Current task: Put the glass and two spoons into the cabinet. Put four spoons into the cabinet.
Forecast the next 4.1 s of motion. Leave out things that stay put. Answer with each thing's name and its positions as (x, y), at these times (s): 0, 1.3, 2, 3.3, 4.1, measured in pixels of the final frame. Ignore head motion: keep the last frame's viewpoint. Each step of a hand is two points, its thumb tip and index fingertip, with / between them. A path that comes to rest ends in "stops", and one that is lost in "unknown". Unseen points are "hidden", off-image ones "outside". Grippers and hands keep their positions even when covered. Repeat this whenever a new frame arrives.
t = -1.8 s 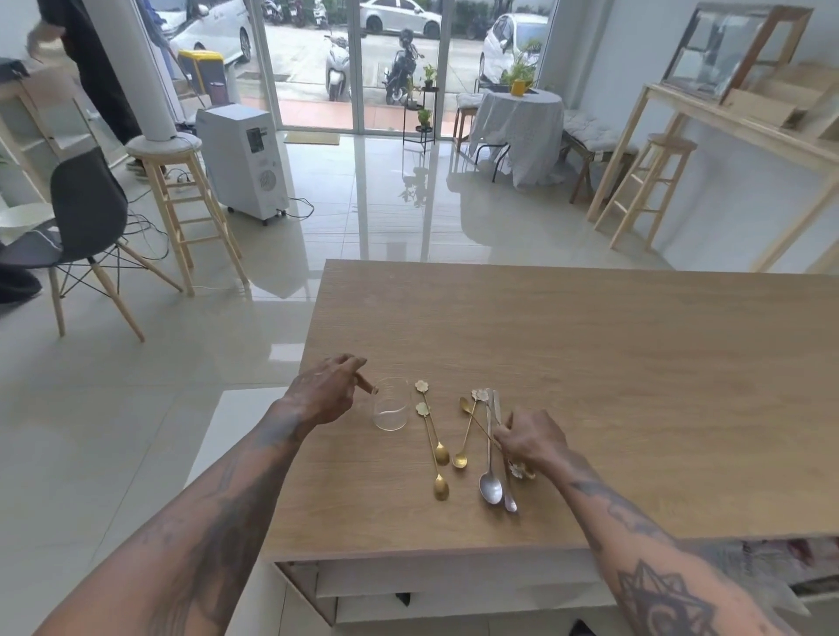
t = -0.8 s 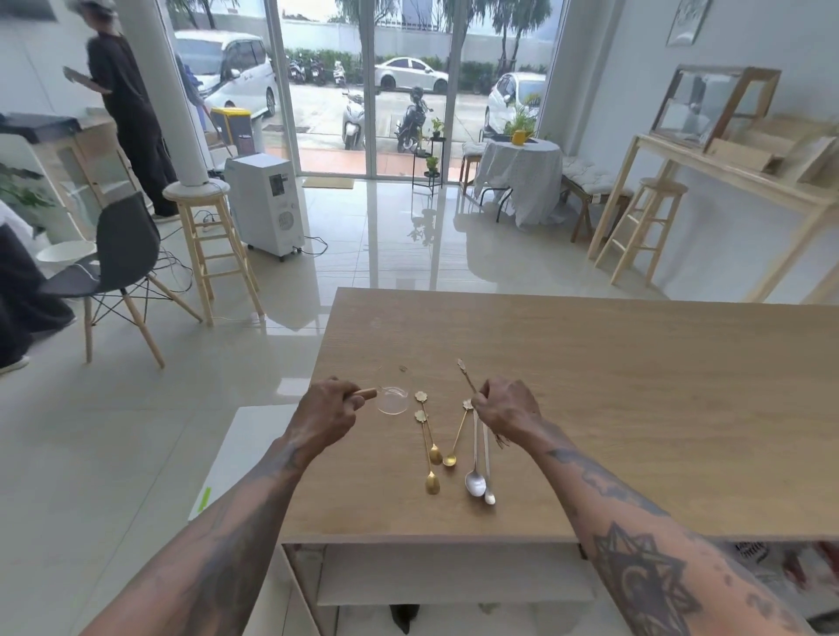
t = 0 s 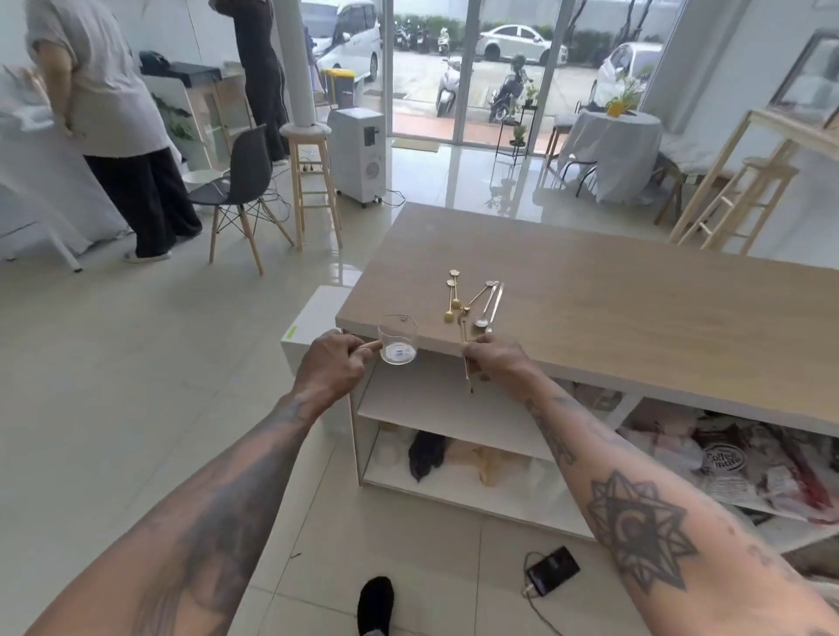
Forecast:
small glass with wooden handle: (397, 340) (388, 366) stops
pair of gold flower spoons: (465, 351) (404, 386) (408, 380) stops
pair of gold flower spoons: (452, 296) (452, 296) (452, 296) (449, 303) (416, 263)
pair of long silver spoons: (489, 308) (489, 308) (489, 308) (497, 311) (508, 277)
left hand: (370, 347)/(369, 354) (387, 384)/(380, 386) (345, 378)/(347, 378) (455, 285)/(456, 285) (420, 249)/(418, 260)
right hand: (465, 350)/(460, 356) (411, 390)/(414, 393) (546, 404)/(541, 408) (508, 285)/(504, 287) (509, 271)/(505, 275)

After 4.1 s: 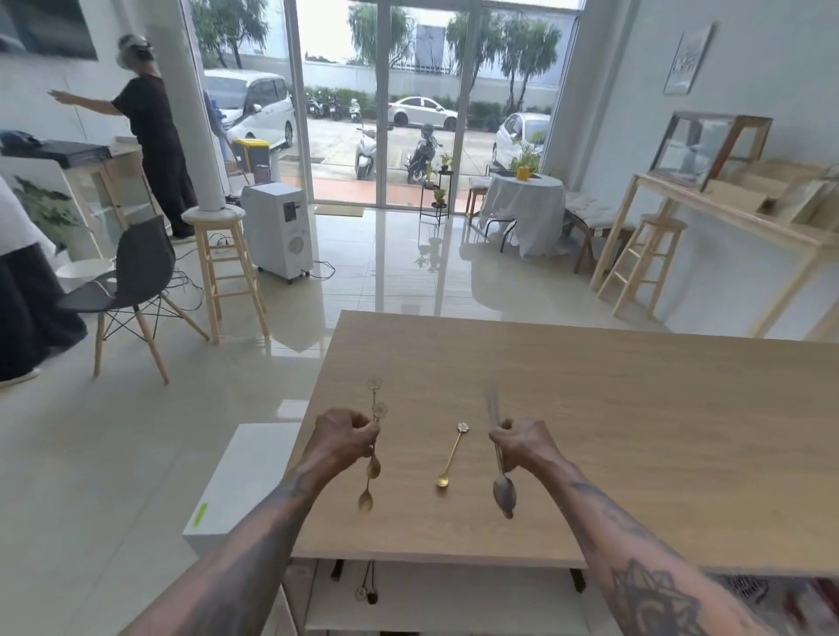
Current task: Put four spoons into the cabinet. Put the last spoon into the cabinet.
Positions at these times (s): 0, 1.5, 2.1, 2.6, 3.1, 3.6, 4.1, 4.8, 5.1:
pair of gold flower spoons: (372, 445) (391, 626) (392, 603) (393, 584) stops
pair of long silver spoons: (499, 452) (427, 623) (414, 579) stops
single gold flower spoon: (452, 456) (452, 456) (452, 456) (452, 456) (452, 456) (451, 457) (455, 448) (524, 603) outside
left hand: (376, 424)/(375, 441) (389, 611)/(388, 622) unknown
right hand: (497, 437)/(494, 447) (426, 608)/(422, 617) unknown

